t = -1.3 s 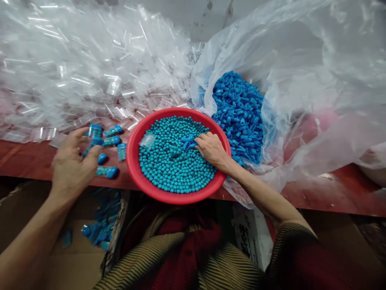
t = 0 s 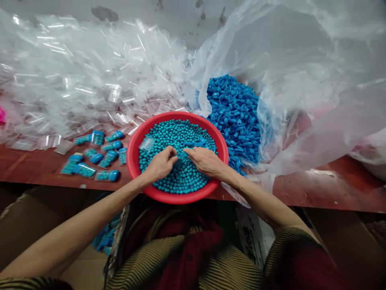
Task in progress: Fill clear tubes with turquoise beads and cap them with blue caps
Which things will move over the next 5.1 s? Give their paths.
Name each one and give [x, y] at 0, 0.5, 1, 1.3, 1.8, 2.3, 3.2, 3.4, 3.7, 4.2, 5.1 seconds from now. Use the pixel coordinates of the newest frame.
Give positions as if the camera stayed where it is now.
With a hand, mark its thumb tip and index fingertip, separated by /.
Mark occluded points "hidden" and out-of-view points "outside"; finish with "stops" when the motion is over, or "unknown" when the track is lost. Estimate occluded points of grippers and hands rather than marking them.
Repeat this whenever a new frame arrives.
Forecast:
bead-filled clear tube: [178, 156] [176, 159] [176, 160] [177, 160] [176, 160] [180, 165] [173, 162] [174, 162] [172, 163] [127, 150] [107, 155]
blue cap: [186, 151] [181, 150] [182, 155] [182, 155] [177, 156] [182, 163] [175, 158] [174, 158] [173, 159] [132, 147] [113, 156]
left hand: [177, 157]/[176, 156] [183, 159]/[177, 153] [182, 164]/[181, 149] [184, 165]/[183, 149] [181, 161]/[181, 154] [184, 167]/[185, 160] [181, 165]/[180, 151] [182, 164]/[180, 151] [183, 162]/[178, 158] [136, 154]/[133, 142] [175, 156]/[173, 152]
right hand: [190, 157]/[186, 152] [184, 153]/[183, 155] [186, 157]/[183, 158] [186, 158]/[184, 160] [186, 163]/[180, 160] [190, 170]/[190, 159] [171, 179]/[173, 150] [171, 178]/[174, 151] [168, 181]/[173, 155] [184, 158]/[181, 142] [196, 157]/[191, 151]

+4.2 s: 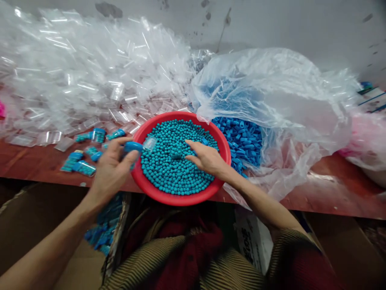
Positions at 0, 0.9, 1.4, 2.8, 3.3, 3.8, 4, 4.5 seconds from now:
bead-filled clear tube: [130, 150] [109, 155] stops
blue cap: [134, 147] [115, 156] stops
blue cap: hidden [194, 153] hidden [186, 150] [184, 154] [182, 155] [185, 157] [183, 154]
left hand: [139, 154]/[136, 142] [177, 157]/[175, 152] [183, 161]/[184, 157] [188, 158]/[186, 150] [188, 159]/[187, 147] [187, 158]/[186, 152] [189, 161]/[188, 152] [187, 161]/[188, 147]
right hand: [186, 159]/[184, 143] [198, 159]/[193, 152] unknown

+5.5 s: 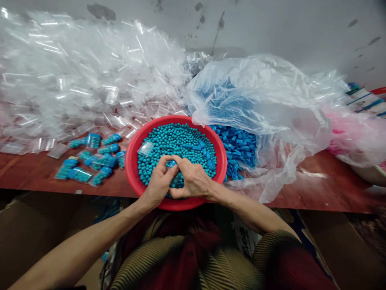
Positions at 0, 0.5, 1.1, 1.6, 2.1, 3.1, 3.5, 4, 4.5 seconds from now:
bead-filled clear tube: [171, 167] [101, 164] [107, 185] stops
blue cap: [171, 164] [106, 160] [105, 180] stops
left hand: [180, 165]/[177, 163] [108, 164]/[104, 152] [175, 158]/[174, 154] [176, 159]/[177, 156] [177, 157]/[176, 157] [181, 161]/[179, 155] [181, 162]/[181, 151] stops
right hand: [170, 189]/[170, 158] [196, 147]/[190, 145] [193, 161]/[191, 162] [185, 157]/[182, 152] [185, 157]/[180, 150] [182, 158]/[180, 159] [184, 161]/[180, 153] [187, 162]/[181, 158] [185, 162]/[179, 163]

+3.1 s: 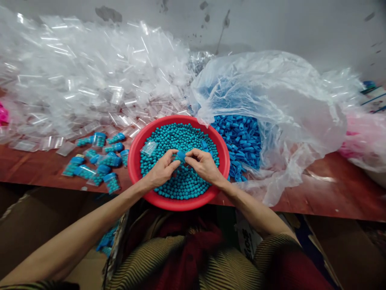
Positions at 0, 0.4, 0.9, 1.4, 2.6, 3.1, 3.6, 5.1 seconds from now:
bead-filled clear tube: [177, 160] [178, 159] [179, 160] [178, 160] [178, 163] [177, 164] hidden [68, 165]
blue cap: [181, 155] [181, 155] [183, 157] [180, 156] [180, 160] [178, 161] hidden [75, 160]
right hand: [185, 158]/[183, 159] [186, 160]/[182, 153] [189, 162]/[183, 158] [187, 162]/[181, 162] [174, 173]/[176, 146] [170, 179]/[176, 147] [197, 152]/[193, 144] [194, 150]/[189, 150]

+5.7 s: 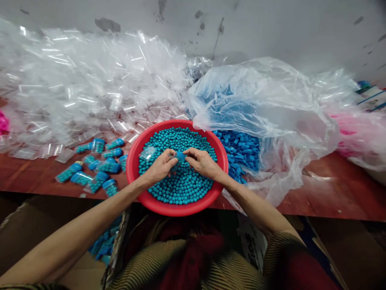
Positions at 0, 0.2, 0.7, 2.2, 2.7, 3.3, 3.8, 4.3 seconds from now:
bead-filled clear tube: [176, 160] [172, 161] [176, 162] [176, 165] [178, 166] [129, 177] [82, 179] hidden
blue cap: [180, 155] [186, 150] [179, 159] [178, 163] [179, 163] [132, 175] [78, 177] hidden
group of capped bead tubes: [97, 164] [97, 164] [97, 164] [97, 164] [97, 164] [97, 164] [97, 164] [86, 167]
left hand: [179, 159]/[177, 157] [178, 161]/[177, 157] [182, 164]/[181, 153] [182, 168]/[181, 159] [185, 168]/[184, 159] [134, 181]/[135, 170] [96, 190]/[98, 179] [130, 159]/[128, 150]
right hand: [187, 157]/[182, 156] [189, 155]/[184, 153] [184, 161]/[183, 162] [186, 162]/[183, 149] [172, 185]/[176, 152] [175, 189]/[174, 168] [197, 162]/[195, 155] [192, 171]/[189, 168]

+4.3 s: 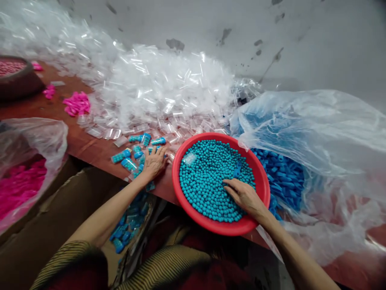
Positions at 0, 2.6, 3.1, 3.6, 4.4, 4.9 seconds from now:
large translucent plastic bag: [320, 157] [320, 157] hidden hidden [292, 159] [286, 158]
left hand: [167, 157]/[167, 148] [176, 148]/[173, 136] [212, 119]/[205, 110] [252, 128]/[257, 117] unknown
right hand: [226, 187]/[222, 182] [241, 172]/[234, 165] unknown

